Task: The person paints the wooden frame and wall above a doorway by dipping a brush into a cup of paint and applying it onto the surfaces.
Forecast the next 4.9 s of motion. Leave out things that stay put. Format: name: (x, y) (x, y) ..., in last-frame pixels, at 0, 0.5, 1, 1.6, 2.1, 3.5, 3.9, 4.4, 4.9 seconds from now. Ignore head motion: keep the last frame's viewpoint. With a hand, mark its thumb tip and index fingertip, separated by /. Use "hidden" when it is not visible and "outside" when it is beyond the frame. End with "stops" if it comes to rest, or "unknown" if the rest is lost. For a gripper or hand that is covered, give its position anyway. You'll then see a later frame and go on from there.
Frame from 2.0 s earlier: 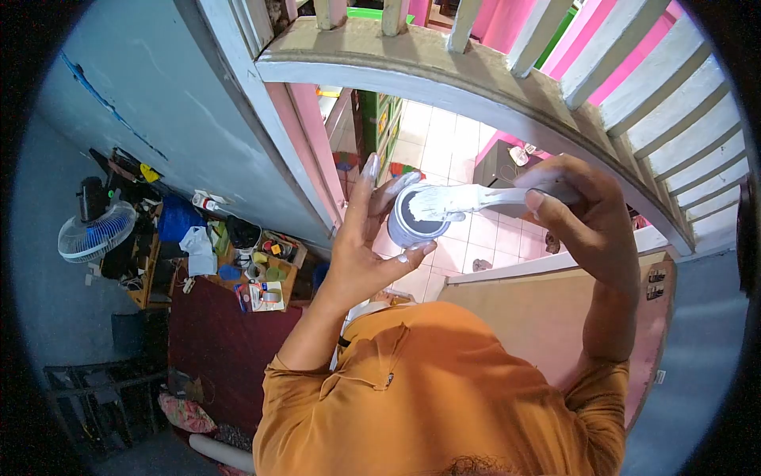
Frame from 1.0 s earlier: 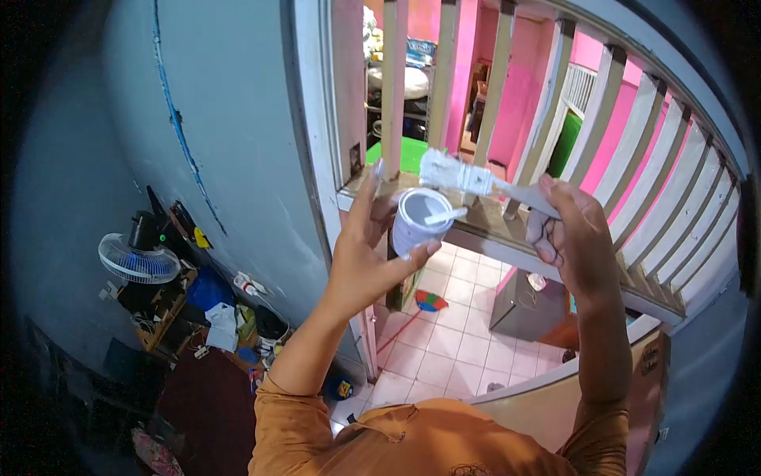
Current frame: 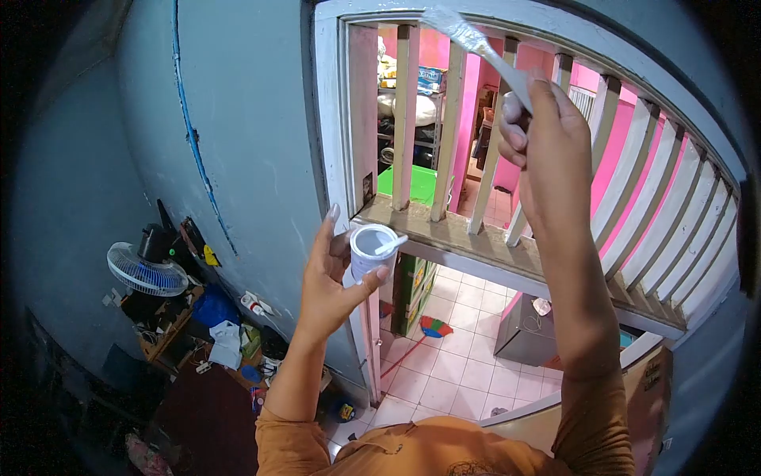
small paint can with stirrer: (373, 252) (380, 281) (376, 292) (386, 298) (387, 305) (439, 326) (449, 335) (475, 340) (485, 335)
paintbrush: (487, 52) (394, 36) (407, 31) (395, 37) (385, 31) (559, 45) (590, 64) (663, 113) (668, 124)
left hand: (387, 269)/(336, 207) (390, 300)/(345, 238) (387, 312)/(344, 251) (397, 319)/(355, 255) (398, 327)/(357, 264) (440, 349)/(421, 281) (449, 358)/(435, 291) (474, 364)/(467, 301) (481, 360)/(478, 290)
right hand: (528, 72)/(505, 92) (409, 65)/(414, 42) (412, 76)/(412, 55) (426, 85)/(425, 72) (409, 81)/(404, 59) (613, 113)/(577, 52) (640, 140)/(614, 79) (686, 182)/(682, 134) (691, 186)/(687, 145)

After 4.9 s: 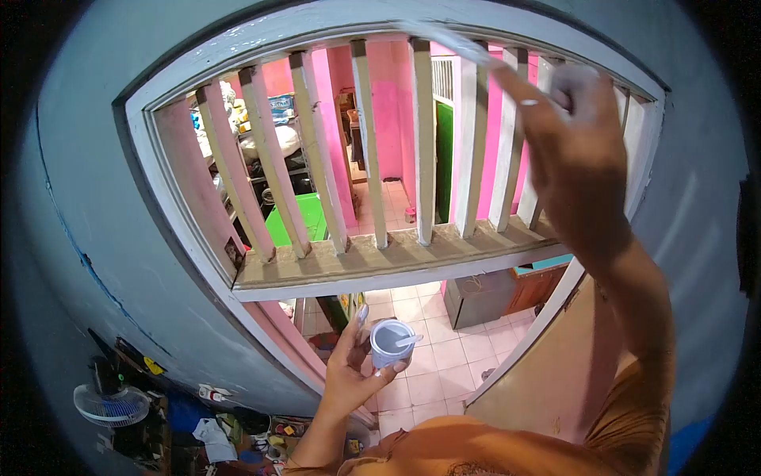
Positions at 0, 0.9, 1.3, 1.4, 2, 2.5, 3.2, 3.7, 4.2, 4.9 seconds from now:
small paint can with stirrer: (391, 344) (392, 336) (393, 338) (390, 336) (386, 260) (392, 149) (396, 128) (385, 212) (411, 293) (443, 332)
paintbrush: (478, 55) (429, 306) (409, 318) (411, 312) (447, 209) (462, 88) (533, 53) (580, 73) (590, 77) (629, 100)
left hand: (401, 367)/(363, 306) (403, 357)/(356, 302) (404, 360)/(355, 305) (404, 358)/(351, 302) (405, 277)/(339, 213) (418, 151)/(340, 104) (413, 126)/(346, 94) (399, 216)/(343, 164) (424, 311)/(365, 243) (451, 356)/(413, 286)
right hand: (538, 108)/(511, 66) (461, 290)/(445, 284) (421, 309)/(410, 301) (431, 302)/(421, 298) (495, 183)/(477, 191) (520, 79)/(495, 82) (557, 78)/(554, 53) (590, 111)/(597, 91) (607, 123)/(606, 91) (646, 145)/(639, 113)

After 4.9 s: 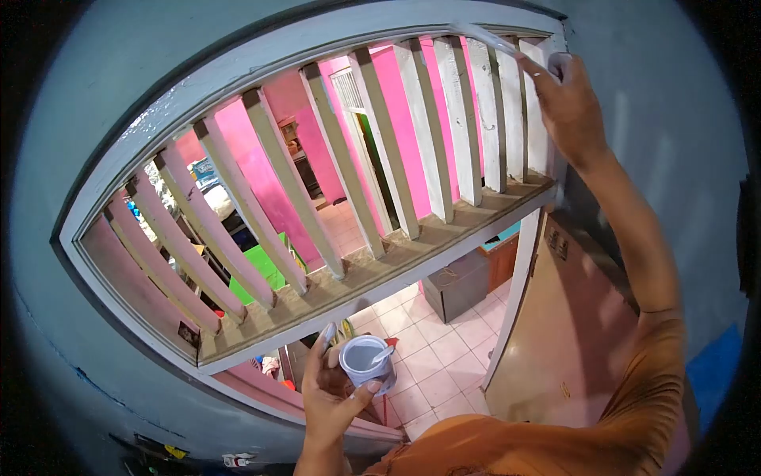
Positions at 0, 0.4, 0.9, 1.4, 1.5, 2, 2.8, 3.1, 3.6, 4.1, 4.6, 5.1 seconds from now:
small paint can with stirrer: (367, 363) (378, 366) (390, 362) (402, 357) (405, 358) (414, 358) (425, 354) (428, 356) (433, 360) stops
paintbrush: (502, 45) (514, 49) (526, 44) (580, 62) (578, 55) (533, 56) (558, 58) (518, 58) (522, 54) (579, 61) (568, 103) (572, 140)
left hand: (379, 384)/(327, 326) (387, 386)/(343, 333) (399, 380)/(358, 329) (413, 377)/(377, 322) (414, 376)/(378, 323) (421, 376)/(391, 322) (428, 370)/(404, 319) (432, 371)/(409, 320) (438, 375)/(415, 326) (436, 374)/(415, 326) (438, 375)/(419, 327) (439, 380)/(422, 332)
right hand: (542, 87)/(518, 55) (548, 84)/(528, 54) (558, 81)/(541, 54) (591, 73)/(593, 64) (589, 67)/(591, 64) (547, 64)/(537, 67) (566, 65)/(563, 67) (537, 75)/(526, 73) (542, 70)/(530, 65) (593, 72)/(593, 72) (579, 107)/(583, 104) (581, 143)/(585, 137)

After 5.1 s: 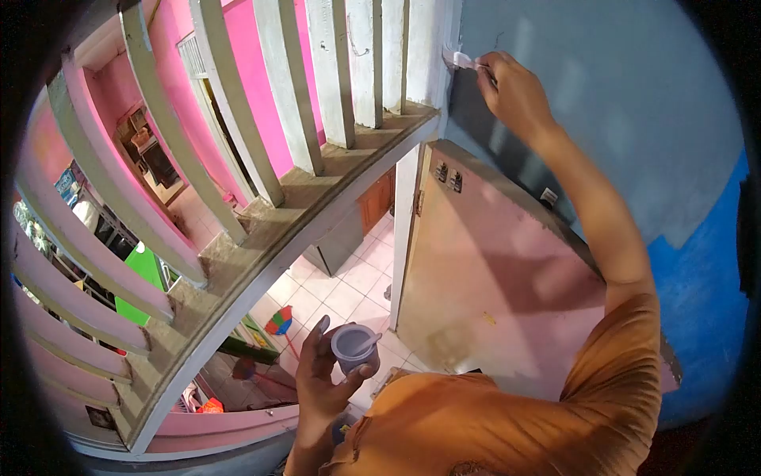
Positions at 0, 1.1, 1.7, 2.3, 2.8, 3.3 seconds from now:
small paint can with stirrer: (354, 349) (355, 353) (356, 351) (354, 348) (326, 368) (291, 417)
paintbrush: (470, 63) (446, 102) (459, 15) outside (367, 213) (271, 362)
left hand: (368, 367)/(324, 318) (368, 370)/(325, 325) (372, 368)/(329, 324) (369, 364)/(322, 320) (349, 381)/(287, 351) (314, 420)/(250, 415)
right hand: (482, 65)/(486, 60) (461, 108)/(461, 101) (474, 40)/(475, 32) outside (445, 212)/(425, 193) (311, 340)/(289, 338)

